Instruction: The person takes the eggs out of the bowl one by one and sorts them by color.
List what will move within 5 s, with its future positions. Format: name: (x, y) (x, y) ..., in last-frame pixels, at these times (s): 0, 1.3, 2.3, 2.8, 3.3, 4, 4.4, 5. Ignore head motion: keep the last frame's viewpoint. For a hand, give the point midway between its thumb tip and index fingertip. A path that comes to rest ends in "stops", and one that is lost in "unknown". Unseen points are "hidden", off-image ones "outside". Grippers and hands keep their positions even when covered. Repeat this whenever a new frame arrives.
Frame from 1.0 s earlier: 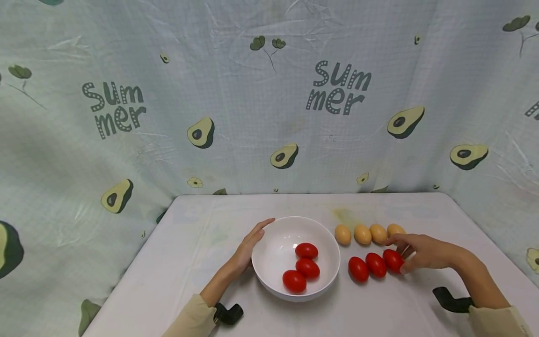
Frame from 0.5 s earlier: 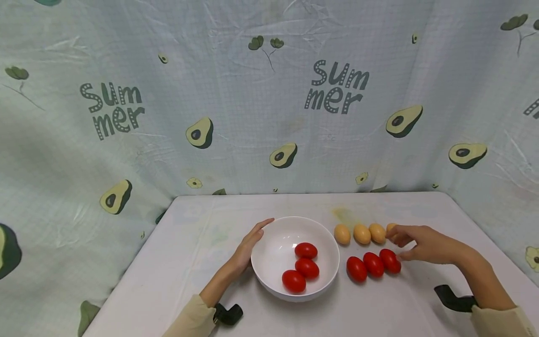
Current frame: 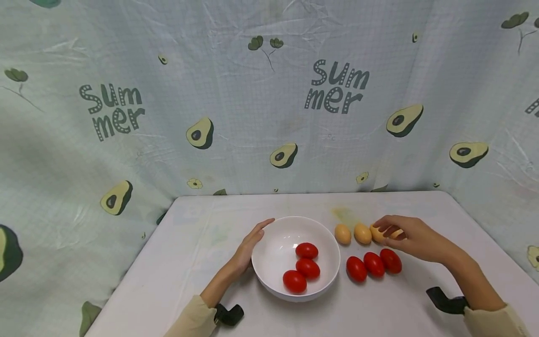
red egg: (307, 251) (307, 251) (307, 251) (307, 250) (302, 246) (303, 233) (315, 226) (343, 227)
right hand: (373, 236) (309, 226) (294, 247) (295, 252) (293, 250) (294, 235) (308, 230) (336, 232)

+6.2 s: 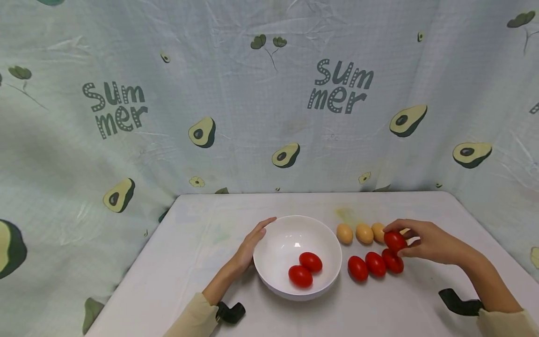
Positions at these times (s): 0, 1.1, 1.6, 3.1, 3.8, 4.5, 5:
red egg: (395, 242) (413, 259) stops
right hand: (385, 244) (403, 258) (405, 258) (388, 240) (355, 233) (304, 238) (290, 252)

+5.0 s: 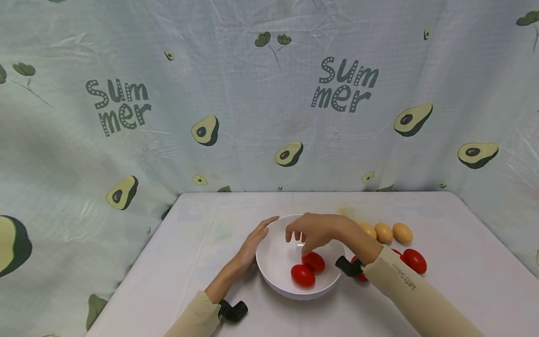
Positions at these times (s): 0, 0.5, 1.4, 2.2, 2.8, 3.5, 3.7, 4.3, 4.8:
red egg: (313, 262) (314, 263) (310, 249) (315, 231) (346, 226) (399, 233) (409, 235) (438, 250) (442, 259)
right hand: (292, 251) (299, 260) (300, 253) (306, 234) (336, 227) (387, 234) (397, 236) (426, 247) (428, 255)

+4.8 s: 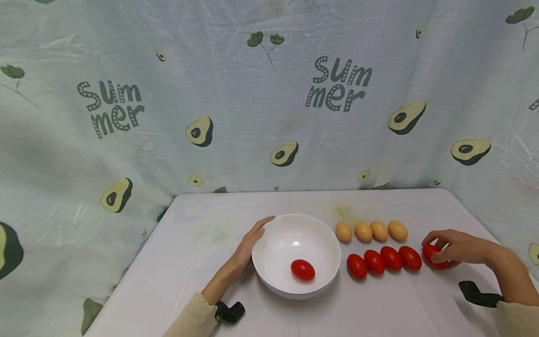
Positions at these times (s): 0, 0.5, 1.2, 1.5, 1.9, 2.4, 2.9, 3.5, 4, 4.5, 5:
right hand: (423, 252) (423, 254) (423, 250) (411, 239) (389, 227) (365, 225) (333, 217) (291, 231) (285, 257) (293, 269) (294, 269)

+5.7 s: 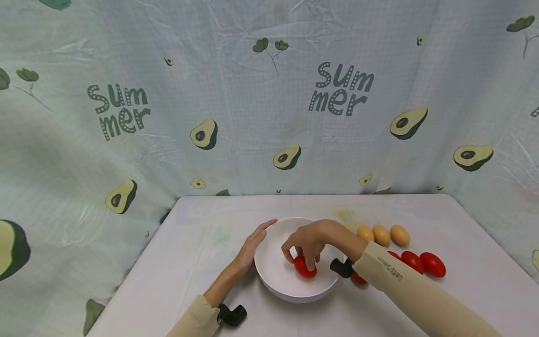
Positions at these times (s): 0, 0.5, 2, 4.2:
red egg: (305, 267) (304, 254) (412, 223) hidden
right hand: (298, 267) (296, 257) (400, 223) unknown

